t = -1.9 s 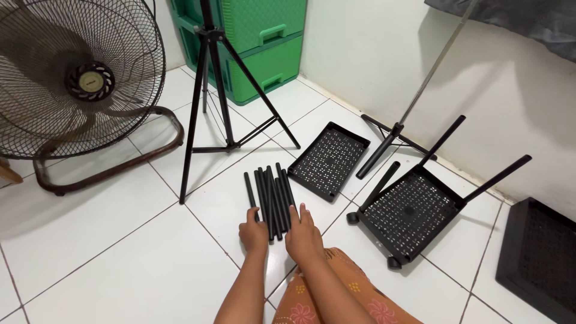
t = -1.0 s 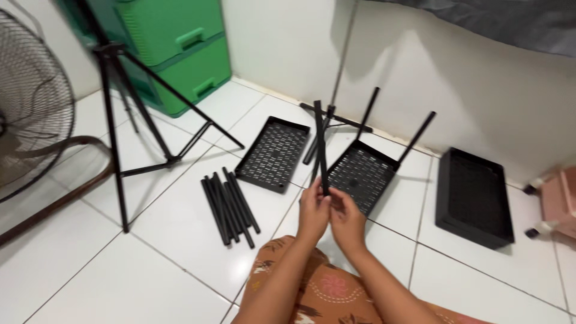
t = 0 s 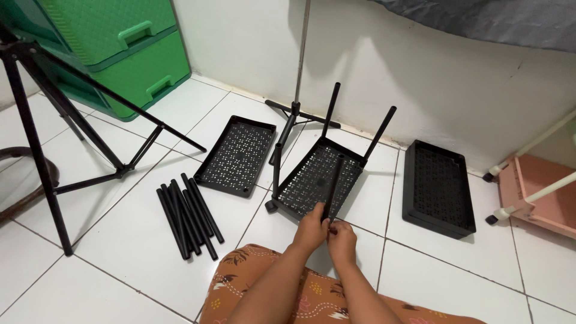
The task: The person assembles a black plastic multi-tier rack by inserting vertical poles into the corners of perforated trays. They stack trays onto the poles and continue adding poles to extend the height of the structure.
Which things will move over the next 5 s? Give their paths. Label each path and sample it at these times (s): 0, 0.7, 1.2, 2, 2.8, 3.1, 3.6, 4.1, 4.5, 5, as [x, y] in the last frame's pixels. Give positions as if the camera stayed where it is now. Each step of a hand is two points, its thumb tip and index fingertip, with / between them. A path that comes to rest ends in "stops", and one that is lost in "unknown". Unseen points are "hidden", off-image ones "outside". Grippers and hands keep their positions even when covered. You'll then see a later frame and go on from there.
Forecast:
black plastic pole: [333, 189] [340, 199] [345, 204] [341, 205] [350, 198] [350, 199] [351, 201] [358, 205] [364, 221] [363, 219]
black wheeled base tray with poles: [320, 182] [321, 185] [321, 184] [322, 183] [318, 184] [319, 184] [319, 185] [322, 185] [334, 191] [332, 192]
left hand: [327, 219]/[324, 206] [330, 229]/[327, 217] [329, 230]/[328, 221] [324, 230]/[326, 223] [366, 170]/[370, 177] [366, 172]/[366, 182] [367, 174]/[369, 183] [374, 182]/[372, 173] [307, 162]/[303, 156] [305, 162]/[318, 170]
right hand: [330, 229]/[330, 225] [332, 232]/[333, 228] [332, 232]/[331, 227] [334, 211]/[339, 201] [324, 220]/[336, 214] [325, 220]/[335, 212] [330, 220]/[338, 212] [342, 216]/[353, 206] [379, 192]/[376, 189] [384, 185]/[373, 202]

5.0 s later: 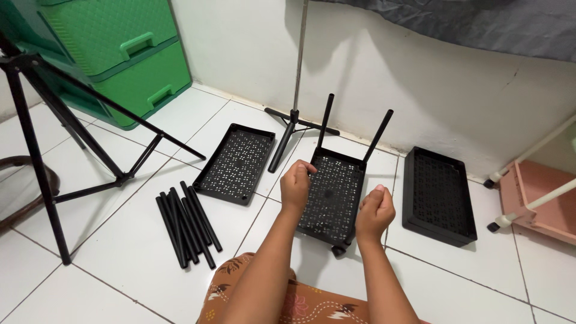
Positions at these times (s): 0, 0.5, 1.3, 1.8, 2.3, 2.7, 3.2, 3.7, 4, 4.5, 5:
black perforated tray: [439, 193] [439, 193] [439, 193] [439, 193] [439, 193] [439, 193] [439, 193] [439, 193] [439, 193] [443, 189] [450, 181]
left hand: [301, 165]/[314, 173] [299, 166]/[312, 175] [303, 169]/[314, 182] [301, 169]/[312, 182] [301, 170]/[311, 184] [301, 170]/[311, 184] [305, 167]/[303, 157] [427, 224]/[437, 215] [415, 229]/[421, 226] [395, 230]/[399, 220] [409, 214]/[399, 213]
right hand: [380, 187]/[369, 204] [375, 184]/[368, 205] [372, 184]/[366, 205] [374, 184]/[370, 205] [371, 187]/[374, 209] [372, 189]/[378, 210] [384, 186]/[370, 192] [414, 236]/[421, 231] [407, 230]/[419, 214] [407, 222]/[416, 212] [419, 208]/[426, 203]

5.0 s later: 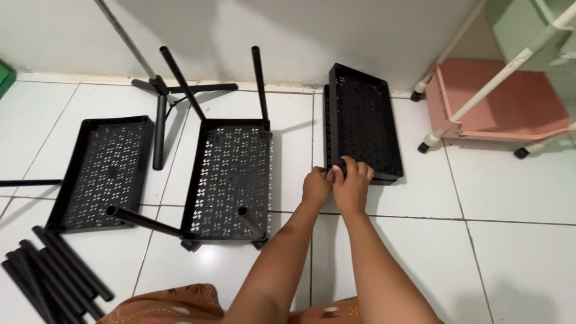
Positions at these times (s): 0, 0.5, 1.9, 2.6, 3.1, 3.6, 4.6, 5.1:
black perforated tray: [364, 123] [371, 114] [195, 101] [185, 140] [197, 131] stops
black perforated tray: [347, 144] [337, 128] [365, 184] stops
left hand: [332, 172]/[322, 171] [326, 153]/[324, 162] [67, 210]/[90, 191] [79, 220]/[93, 200] [92, 203]/[109, 184] [101, 203]/[124, 183] stops
right hand: [335, 168]/[343, 159] [338, 165]/[349, 156] [274, 206]/[269, 190] [246, 212]/[254, 191] [249, 212]/[255, 190] [255, 210]/[259, 192] [251, 214]/[258, 192] [253, 211]/[252, 210]

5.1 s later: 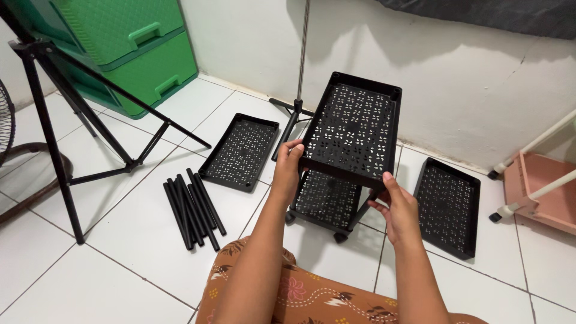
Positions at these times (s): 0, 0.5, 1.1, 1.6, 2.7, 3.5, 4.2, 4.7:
left hand: [300, 146]/[304, 142] [300, 148]/[304, 142] [301, 147]/[302, 135] [300, 144]/[304, 133] [298, 144]/[304, 133] [301, 125]/[295, 132] [320, 131]/[309, 120] [393, 186]/[384, 174]
right hand: [387, 175]/[376, 181] [388, 177]/[376, 183] [392, 178]/[375, 182] [385, 184]/[373, 182] [398, 185]/[376, 182] [389, 174]/[369, 172] [399, 179]/[378, 178] [406, 190]/[378, 181]

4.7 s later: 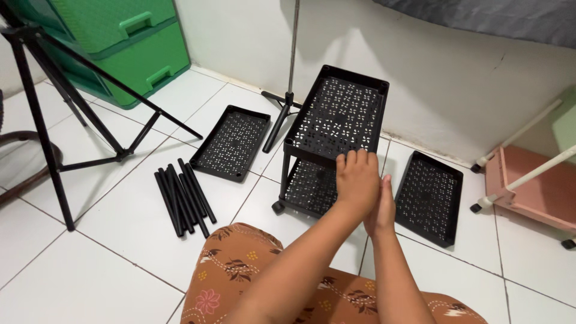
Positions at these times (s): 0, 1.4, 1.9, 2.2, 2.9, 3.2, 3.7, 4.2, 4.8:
black wheeled base tray with poles: [314, 186] [332, 189] [310, 185] [313, 183] [334, 196] [325, 190] stops
black perforated tray: [338, 116] [346, 128] [339, 127] [347, 130] [350, 125] [342, 119] stops
left hand: [379, 175]/[370, 164] [305, 150]/[298, 130] [366, 197]/[350, 152] [367, 209]/[355, 165] [331, 183]/[320, 145] [311, 165]/[299, 138] [293, 151]/[298, 138] [292, 157]/[297, 138] [295, 164]/[296, 140]
right hand: [391, 179]/[365, 171] [400, 180]/[409, 168] [381, 186]/[391, 170] [385, 192]/[384, 176] [404, 183]/[425, 166] [381, 172]/[394, 159] [378, 174]/[389, 163] stops

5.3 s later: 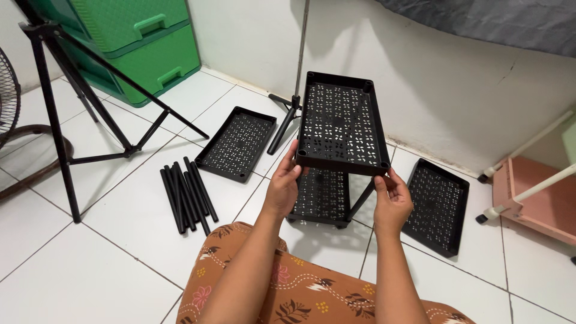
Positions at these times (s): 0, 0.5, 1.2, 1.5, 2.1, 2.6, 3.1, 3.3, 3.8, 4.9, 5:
left hand: [300, 168]/[297, 142] [303, 169]/[300, 141] [303, 169]/[304, 150] stops

